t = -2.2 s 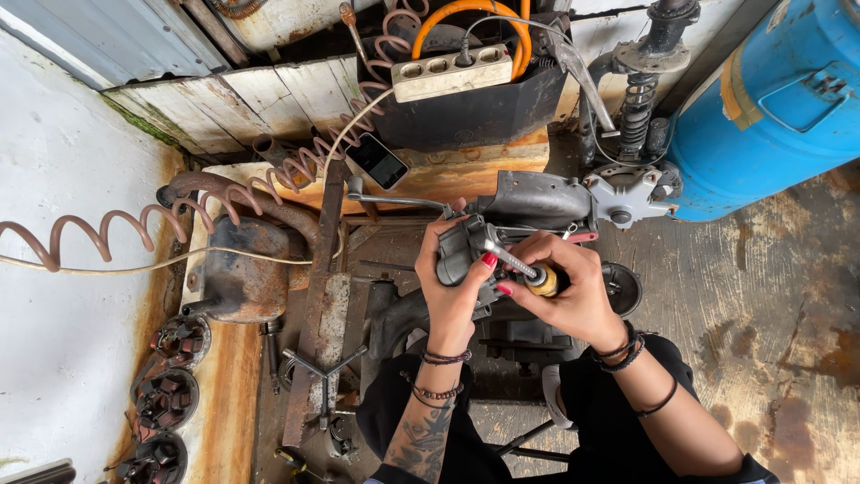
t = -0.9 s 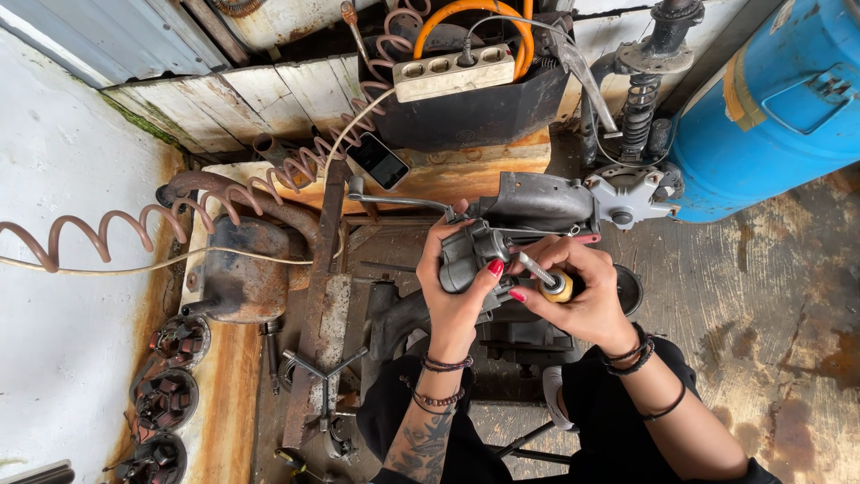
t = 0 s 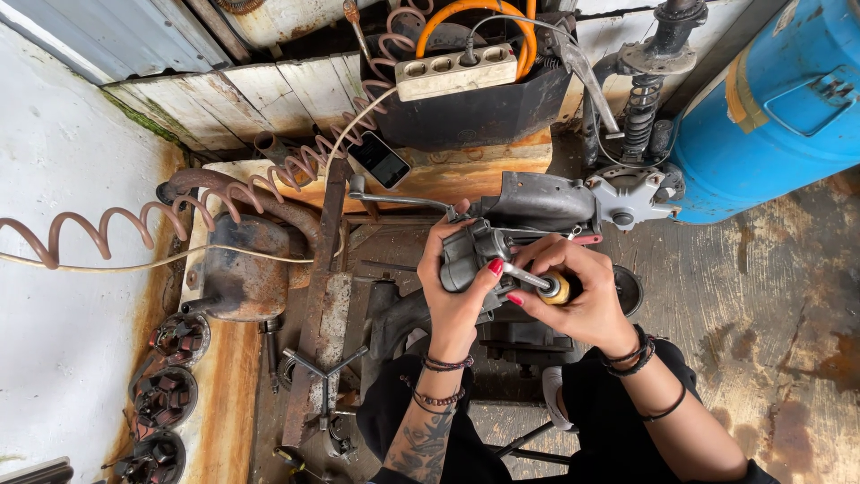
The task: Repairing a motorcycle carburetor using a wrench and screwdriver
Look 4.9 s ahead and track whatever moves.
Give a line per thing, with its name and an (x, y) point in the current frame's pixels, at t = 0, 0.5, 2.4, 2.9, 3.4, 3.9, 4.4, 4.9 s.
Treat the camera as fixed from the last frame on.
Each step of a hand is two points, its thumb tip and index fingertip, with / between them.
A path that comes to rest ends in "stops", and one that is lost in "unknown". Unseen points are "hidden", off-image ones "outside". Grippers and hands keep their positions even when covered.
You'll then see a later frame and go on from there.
yellow and black screwdriver: (550, 286) (573, 280) (637, 311) (600, 263) (560, 246) (585, 246) (607, 248) (648, 206)
grey metal carburetor body: (464, 261) (466, 263) hidden (499, 280) (472, 272) (492, 270) (489, 270) (500, 268)
carburetor cover with orange float: (489, 243) (487, 241) hidden (509, 260) (504, 256) (528, 257) (539, 263) (605, 224)
right hand: (508, 290)/(537, 282) (524, 283)/(554, 280) (625, 305)/(630, 307) (557, 305)/(569, 251) (514, 269)/(521, 237) (529, 268)/(544, 237) (553, 262)/(568, 233) (644, 195)/(616, 189)

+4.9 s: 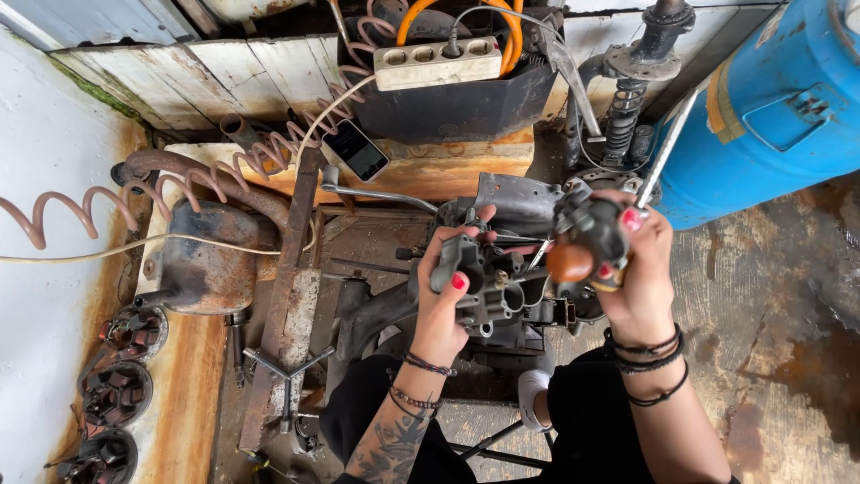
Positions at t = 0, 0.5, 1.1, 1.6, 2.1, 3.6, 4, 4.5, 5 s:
yellow and black screwdriver: (632, 222) (615, 205) (616, 240) (621, 242) (616, 245) (597, 265) (560, 283) (564, 265) (585, 264)
grey metal carburetor body: (477, 282) (472, 260) (509, 258) (503, 254) (503, 258) (482, 240) stops
carburetor cover with orange float: (587, 238) (598, 218) (610, 212) (615, 215) (611, 216) (530, 266) (512, 273) (506, 263) (523, 263)
left hand: (465, 277)/(478, 236) (465, 262)/(460, 226) (521, 271)/(525, 233) (487, 269)/(500, 265) (472, 270)/(504, 253) (511, 266)/(530, 225) (485, 253)/(508, 239) (485, 261)/(497, 227) (517, 262)/(508, 236)
right hand: (628, 211)/(600, 201) (622, 197)/(595, 201) (627, 191)/(608, 209) (632, 192)/(618, 214) (632, 191)/(617, 213) (541, 270)/(550, 241) (510, 292)/(528, 254) (519, 272)/(524, 241) (536, 274)/(541, 243)

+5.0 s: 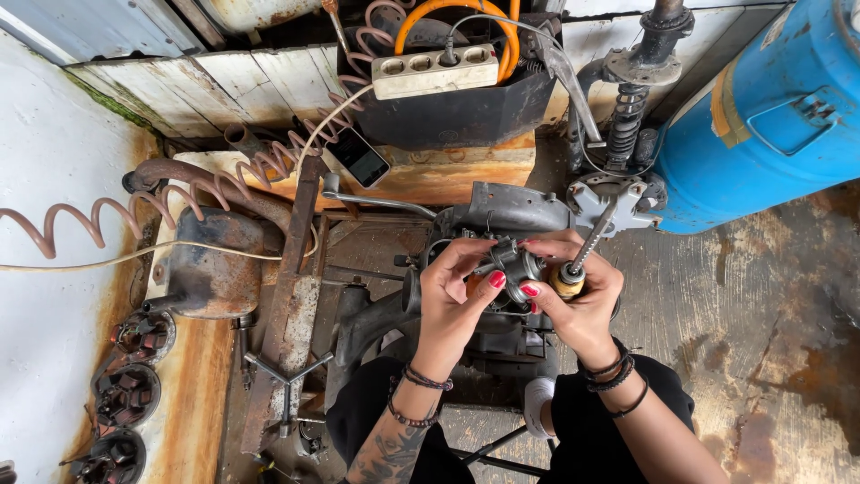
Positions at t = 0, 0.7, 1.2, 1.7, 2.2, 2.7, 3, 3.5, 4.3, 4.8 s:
yellow and black screwdriver: (571, 273) (581, 280) (595, 283) (621, 243) (728, 269) (682, 286) (695, 289) (670, 280) (622, 229) (613, 243)
carburetor cover with orange float: (511, 272) (521, 273) (519, 279) (480, 279) (474, 285) (491, 292) (497, 293) (489, 285) (478, 269) (462, 263)
left hand: (505, 271)/(497, 245) (521, 289)/(514, 248) (505, 291)/(519, 260) (470, 281)/(480, 254) (466, 292)/(470, 260) (500, 309)/(498, 271) (503, 308)/(503, 272) (488, 298)/(493, 266) (454, 268)/(470, 231) (443, 265)/(455, 242)
right hand: (522, 283)/(529, 251) (527, 292)/(539, 255) (606, 302)/(548, 253) (608, 256)/(633, 221) (824, 278)/(765, 248) (760, 268)/(753, 246) (782, 270)/(773, 253) (747, 255)/(753, 243) (672, 187)/(673, 198) (673, 207)/(668, 210)

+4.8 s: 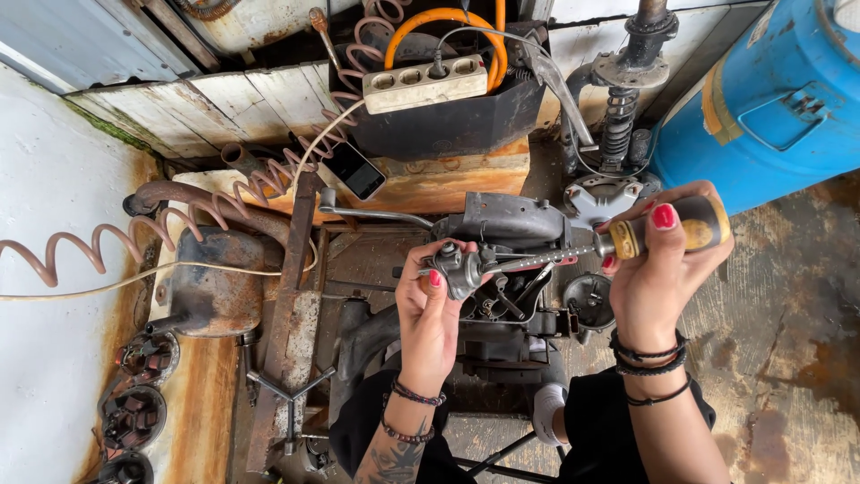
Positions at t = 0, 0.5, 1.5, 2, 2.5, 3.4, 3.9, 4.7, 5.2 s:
yellow and black screwdriver: (605, 245) (616, 264) (642, 278) (650, 280) (642, 281) (603, 289) (594, 277) (609, 302) (603, 315)
carburetor cover with orange float: (456, 270) (458, 283) (469, 299) (472, 301) (467, 300) (455, 302) (455, 297) (471, 295) (470, 292)
left hand: (437, 273)/(448, 250) (441, 292)/(457, 261) (461, 309)/(474, 274) (465, 314)/(479, 278) (459, 310)/(475, 275) (442, 292)/(457, 281) (442, 285)/(459, 277) (448, 289)/(471, 270) (448, 281)/(471, 264)
right hand: (661, 207)/(657, 210) (680, 234)/(677, 229) (723, 248)/(712, 239) (737, 250)/(718, 246) (720, 250)/(709, 242) (656, 266)/(667, 254) (648, 256)/(657, 243) (808, 310)/(721, 288) (726, 322)/(716, 334)

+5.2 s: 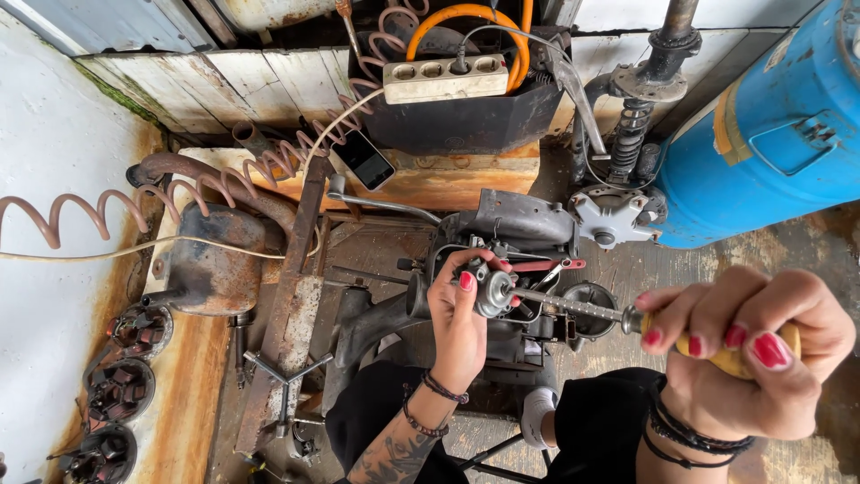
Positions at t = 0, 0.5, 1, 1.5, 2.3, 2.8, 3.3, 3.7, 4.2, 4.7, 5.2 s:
yellow and black screwdriver: (633, 320) (607, 352) (612, 354) (605, 369) (636, 357) (640, 335) (613, 327) (622, 324) (619, 324) stops
carburetor cover with orange float: (489, 289) (483, 302) (490, 302) (500, 309) (512, 303) (518, 308) (517, 307) (525, 311) (515, 305) stops
left hand: (469, 276)/(492, 261) (461, 278)/(487, 283) (469, 271)/(496, 290) (483, 274)/(502, 290) (529, 295)/(522, 289) (527, 292)/(533, 280) (523, 286)/(537, 283) (529, 296)/(533, 287) (518, 293)/(516, 281) (518, 291)/(523, 286) (519, 292)/(527, 284)
right hand: (762, 335)/(748, 347) (742, 385)/(712, 401) (733, 412)/(717, 412) (707, 442)/(690, 443) (763, 429)/(723, 398) (738, 391)/(816, 305) (727, 403)/(734, 329) (746, 388)/(747, 340) (728, 410)/(764, 353) (716, 408)/(756, 351) (693, 406)/(763, 319)

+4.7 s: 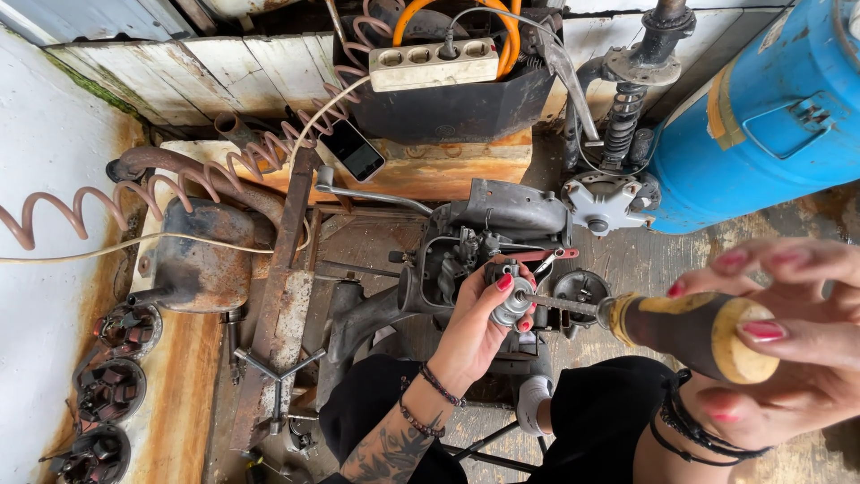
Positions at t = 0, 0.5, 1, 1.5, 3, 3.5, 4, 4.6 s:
yellow and black screwdriver: (609, 312) (610, 307) (624, 297) (617, 292) (616, 289) (618, 287) (616, 285) (611, 294)
right hand: (714, 393)/(755, 335) (691, 391)/(763, 302) (709, 339)/(772, 285) (701, 336)/(768, 289) (744, 322)/(790, 262) (727, 327)/(776, 264) (699, 331)/(776, 262) (672, 338)/(762, 282)

